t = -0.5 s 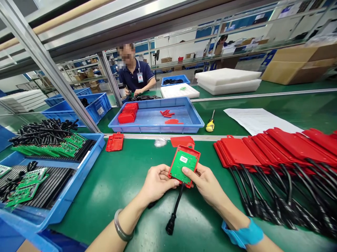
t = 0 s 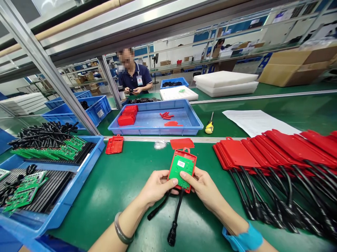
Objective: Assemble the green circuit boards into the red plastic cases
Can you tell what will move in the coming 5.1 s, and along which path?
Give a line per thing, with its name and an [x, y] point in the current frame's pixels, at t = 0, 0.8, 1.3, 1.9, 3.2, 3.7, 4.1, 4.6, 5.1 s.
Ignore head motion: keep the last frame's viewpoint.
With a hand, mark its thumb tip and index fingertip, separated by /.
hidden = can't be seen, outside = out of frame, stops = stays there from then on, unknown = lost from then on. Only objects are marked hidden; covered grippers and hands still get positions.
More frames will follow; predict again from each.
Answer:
red plastic case shell: [182, 169] [162, 161] [161, 161] [172, 167] [177, 171] [181, 174] [188, 190] [172, 179] [174, 183]
green circuit board with cables: [182, 171] [162, 162] [161, 162] hidden hidden hidden hidden hidden hidden
flat red case cover: [182, 143] [182, 143] [180, 138] [175, 168] [179, 171] [184, 175] [192, 187] [177, 177] [174, 179]
left hand: [182, 182]/[183, 176] [170, 168]/[169, 169] [167, 165]/[168, 166] [162, 163]/[177, 173] [173, 170]/[182, 175] [177, 176]/[183, 176] [184, 194]/[191, 187] [169, 173]/[169, 171] [176, 178]/[176, 178]
right hand: [180, 172]/[176, 169] [175, 153]/[172, 154] [183, 141]/[185, 143] [180, 164]/[179, 154] [183, 164]/[176, 163] [185, 166]/[177, 166] [183, 170]/[181, 176] [186, 180]/[177, 165] [180, 176]/[179, 177]

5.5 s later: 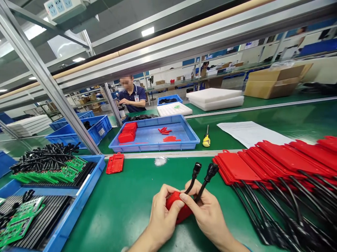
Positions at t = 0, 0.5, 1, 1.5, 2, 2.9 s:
red plastic case shell: [179, 206] [172, 202] [172, 201] [171, 194] [168, 199] [308, 147]
flat red case cover: [176, 200] [173, 198] [173, 199] [171, 193] [168, 199] [309, 145]
left hand: [180, 199]/[180, 197] [170, 199]/[169, 197] [176, 208]/[177, 203] [160, 185]/[153, 163] [164, 184]/[165, 180] [161, 179]/[163, 176]
right hand: [182, 193]/[187, 201] [177, 204]/[178, 198] [176, 202]/[173, 198] [180, 192]/[169, 189] [175, 195]/[167, 192] [308, 152]/[316, 143]

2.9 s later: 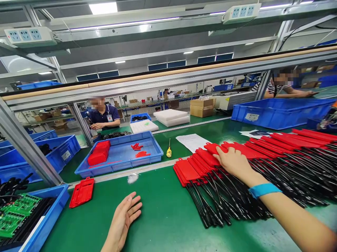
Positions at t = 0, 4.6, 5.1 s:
green circuit board with cables: hidden outside [128, 183]
green circuit board with cables: hidden outside [144, 192]
left hand: [132, 196]/[135, 193] outside outside/[131, 231]

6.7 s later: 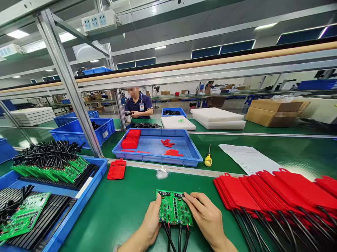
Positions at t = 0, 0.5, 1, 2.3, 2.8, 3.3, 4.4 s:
green circuit board with cables: [165, 206] [164, 207] [162, 205] [158, 202] [158, 202] [159, 201] [153, 200]
green circuit board with cables: [182, 209] [180, 209] [177, 209] [169, 209] [169, 207] [168, 209] [173, 200]
left hand: [160, 194]/[169, 203] [166, 199]/[173, 208] [167, 203]/[169, 211] [168, 204]/[168, 206] [168, 205]/[167, 208] [168, 206]/[164, 214] [158, 191]/[165, 197]
right hand: [187, 200]/[183, 195] [185, 198]/[184, 198] [184, 199]/[184, 206] [165, 194]/[162, 195] [165, 192]/[164, 194] [166, 192]/[165, 195] [177, 180]/[175, 193]

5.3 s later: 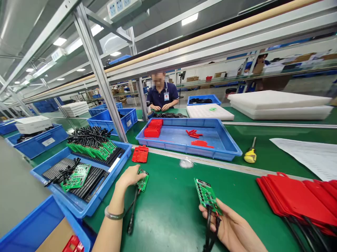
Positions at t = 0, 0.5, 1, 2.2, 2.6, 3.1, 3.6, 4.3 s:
green circuit board with cables: [207, 195] [224, 185] [222, 189] [194, 198] [196, 197] [195, 199] [198, 208] [184, 193]
red plastic case shell: [141, 155] [149, 149] [188, 194] [191, 196] [193, 194] [191, 196] [197, 205] [183, 192]
left hand: [146, 173]/[142, 166] [158, 155]/[146, 142] [192, 188]/[186, 177] [196, 191]/[185, 173] [197, 191]/[187, 173] [195, 190]/[187, 173] [201, 197]/[201, 183] [187, 186]/[184, 172]
right hand: [209, 200]/[205, 203] [231, 193]/[214, 193] [227, 205]/[219, 183] [199, 214]/[197, 195] [202, 214]/[199, 193] [198, 217]/[196, 197] [203, 212]/[199, 225] [202, 212]/[203, 205]

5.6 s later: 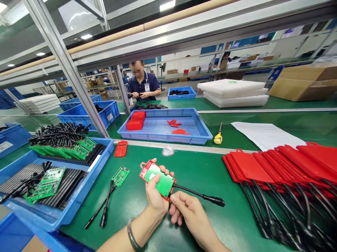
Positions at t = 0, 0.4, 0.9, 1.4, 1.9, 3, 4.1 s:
green circuit board with cables: [160, 180] [162, 180] [162, 180] [159, 180] [162, 182] [178, 174] [182, 175]
red plastic case shell: [158, 179] [161, 179] [160, 179] [158, 179] [161, 180] [178, 172] [182, 173]
left hand: [159, 173]/[154, 160] [163, 174]/[159, 160] [163, 173]/[159, 161] [160, 172]/[155, 162] [164, 175]/[159, 160] [185, 182]/[185, 181] [188, 188]/[186, 181]
right hand: [170, 193]/[172, 208] [169, 195]/[170, 213] [178, 189]/[176, 197] [176, 189]/[175, 194] [176, 187]/[175, 201] [184, 183]/[182, 185] [185, 183]/[185, 186]

